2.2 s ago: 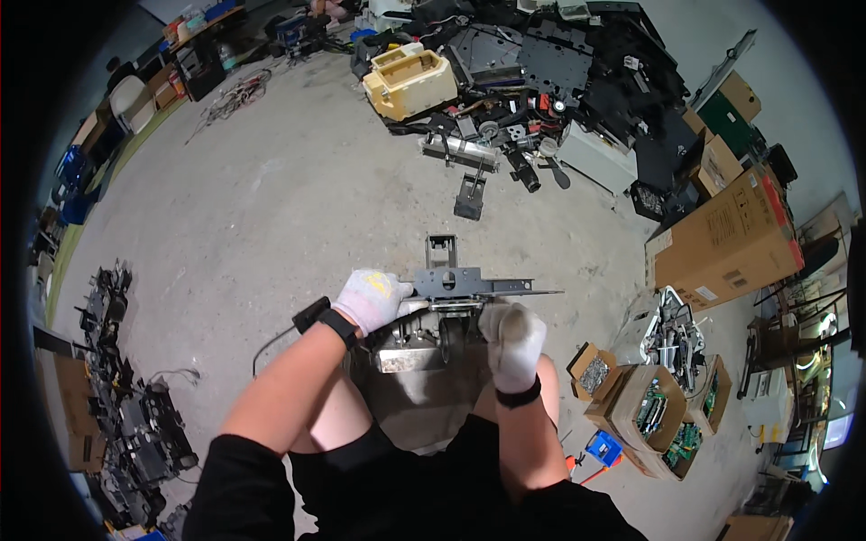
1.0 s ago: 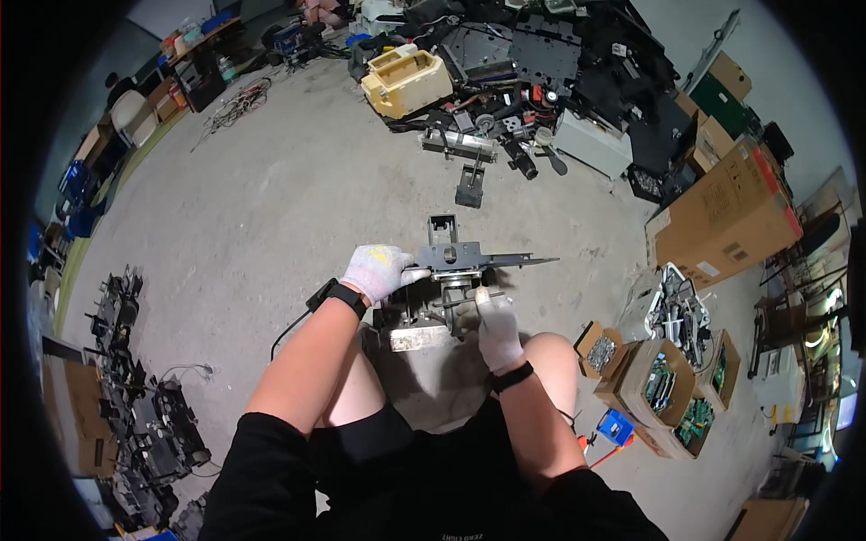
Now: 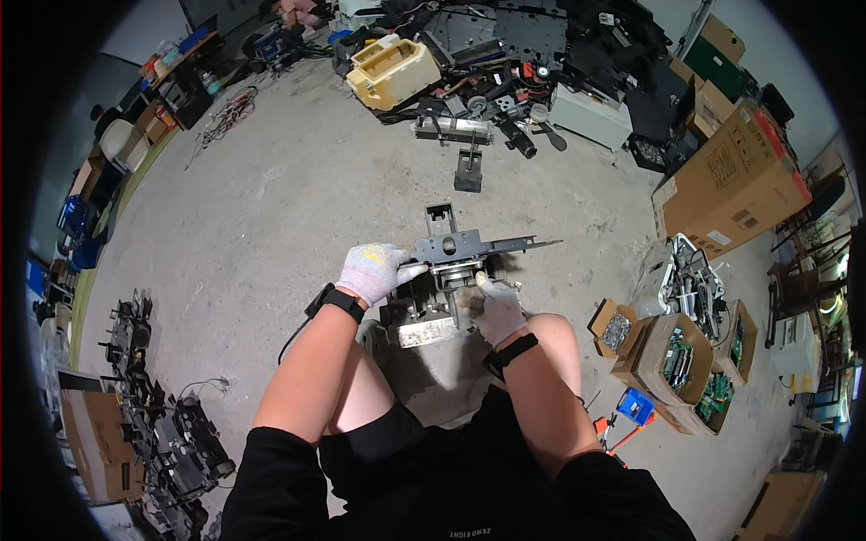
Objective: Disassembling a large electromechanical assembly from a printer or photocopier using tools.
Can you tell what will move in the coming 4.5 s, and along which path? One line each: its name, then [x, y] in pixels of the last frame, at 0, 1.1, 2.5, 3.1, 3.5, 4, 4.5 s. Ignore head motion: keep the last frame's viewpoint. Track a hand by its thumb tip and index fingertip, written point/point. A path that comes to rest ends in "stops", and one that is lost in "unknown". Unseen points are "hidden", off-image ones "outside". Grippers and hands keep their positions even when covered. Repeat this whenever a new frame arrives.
right hand: [482, 273]/[473, 283] [483, 274]/[470, 282] [521, 246]/[517, 272] [429, 268]/[437, 290] [369, 305]/[383, 305] [391, 314]/[396, 301] [388, 310]/[399, 303]

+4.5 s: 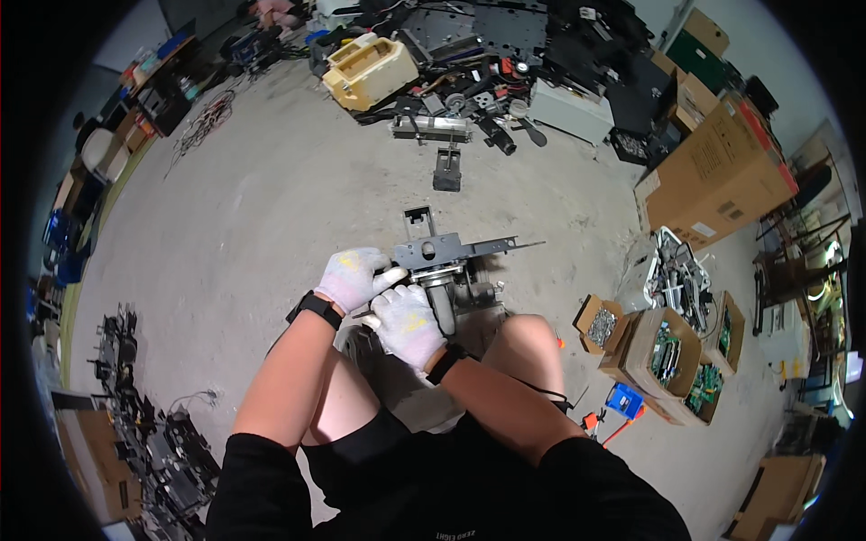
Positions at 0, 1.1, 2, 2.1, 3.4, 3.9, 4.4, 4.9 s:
right hand: [370, 318]/[382, 310] [381, 315]/[381, 314] [388, 309]/[392, 309] [389, 310]/[393, 310] [392, 310]/[396, 308] [384, 309]/[388, 307] [380, 353]/[382, 350] [443, 268]/[465, 266]

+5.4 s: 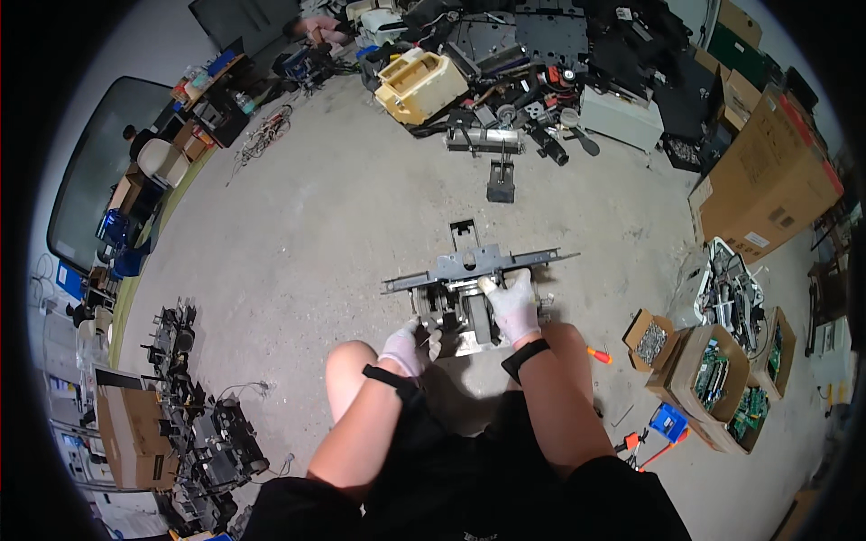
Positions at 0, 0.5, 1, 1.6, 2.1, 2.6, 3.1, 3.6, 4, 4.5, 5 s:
metal chassis assembly with caster wheel: [463, 289] [468, 287] [470, 286] [469, 284] [473, 283] [493, 281] [472, 281] [469, 282] [469, 284] [466, 284] [458, 285]
left hand: [418, 316]/[430, 318] [416, 305]/[420, 309] [405, 274]/[403, 278] [404, 274]/[402, 280] [405, 272]/[404, 278] [422, 267]/[419, 273] [398, 272]/[396, 278] [397, 273]/[395, 280] [398, 277]/[396, 283] [394, 275]/[394, 283] [389, 277]/[387, 284]
right hand: [480, 280]/[508, 274] [487, 279]/[511, 275] [547, 281]/[531, 283] [531, 268]/[523, 274] [521, 269]/[518, 275] [505, 280]/[504, 278] [523, 278]/[508, 281] [546, 280]/[517, 291] [531, 277]/[521, 286] [534, 271]/[527, 273] [514, 272]/[512, 269]

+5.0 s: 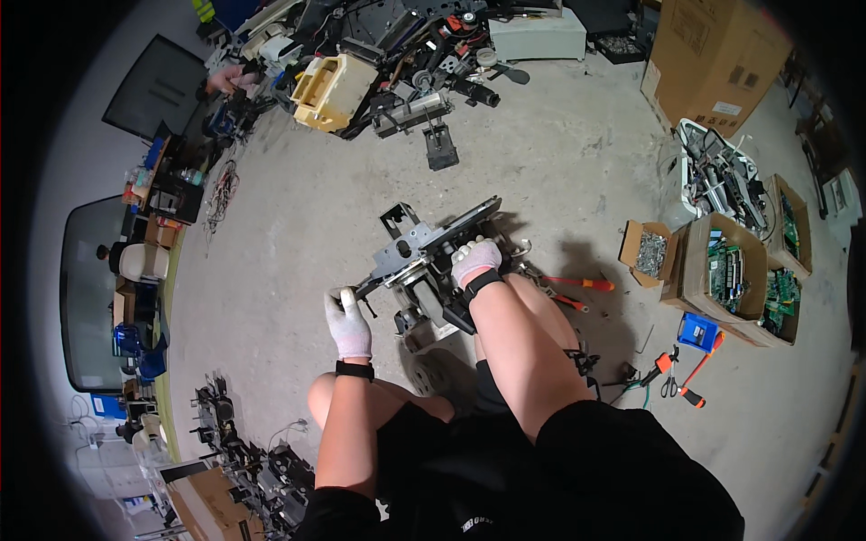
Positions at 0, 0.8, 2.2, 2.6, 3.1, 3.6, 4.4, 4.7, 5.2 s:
metal chassis assembly with caster wheel: [417, 269] [427, 262] [437, 261] [425, 264] stops
left hand: [345, 288]/[349, 294] [358, 283]/[350, 284] [443, 312]/[416, 297] [436, 315]/[401, 304] [435, 315]/[405, 294] [425, 294]/[404, 286] [429, 289]/[413, 278] [431, 289]/[413, 279] unknown
right hand: [479, 233]/[476, 230] [475, 240]/[476, 244] [482, 235]/[486, 246] [492, 233]/[489, 242] [506, 231]/[490, 243] [481, 258]/[472, 267] [479, 263]/[475, 279] [466, 256]/[460, 263] [455, 259]/[453, 264]

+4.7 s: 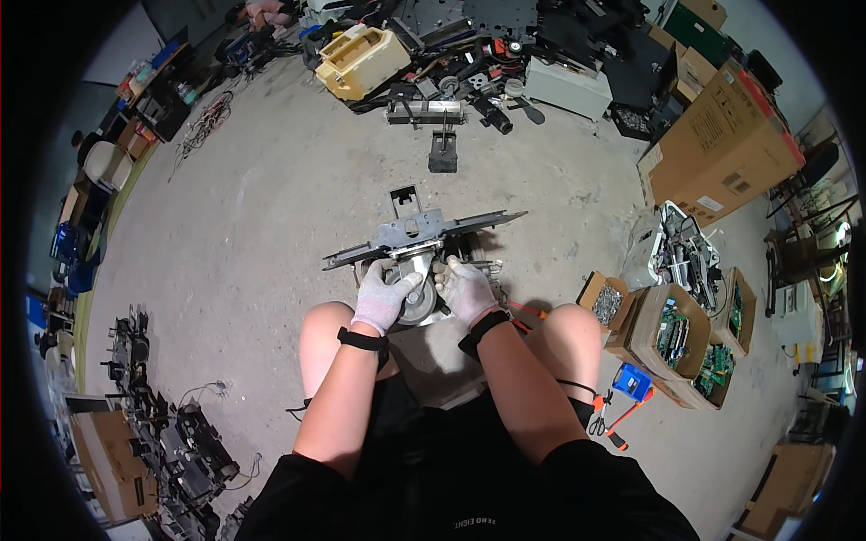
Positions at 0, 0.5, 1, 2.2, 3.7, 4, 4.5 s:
right hand: [452, 256]/[446, 261] [444, 255]/[441, 260] [444, 255]/[442, 260] [525, 246]/[502, 254] [515, 252]/[503, 248] [495, 240]/[482, 245] [490, 231]/[478, 240]

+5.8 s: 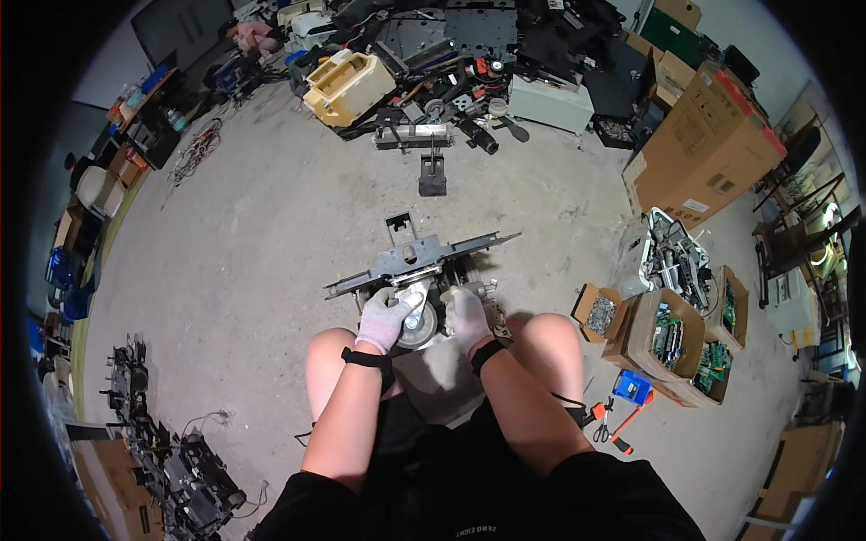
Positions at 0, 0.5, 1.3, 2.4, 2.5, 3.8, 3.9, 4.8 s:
right hand: [454, 285]/[444, 296] [447, 289]/[445, 302] [445, 288]/[445, 295] [473, 272]/[472, 277] [476, 269]/[472, 274] [473, 266]/[458, 270] [472, 267]/[458, 270] [454, 272]/[447, 276]

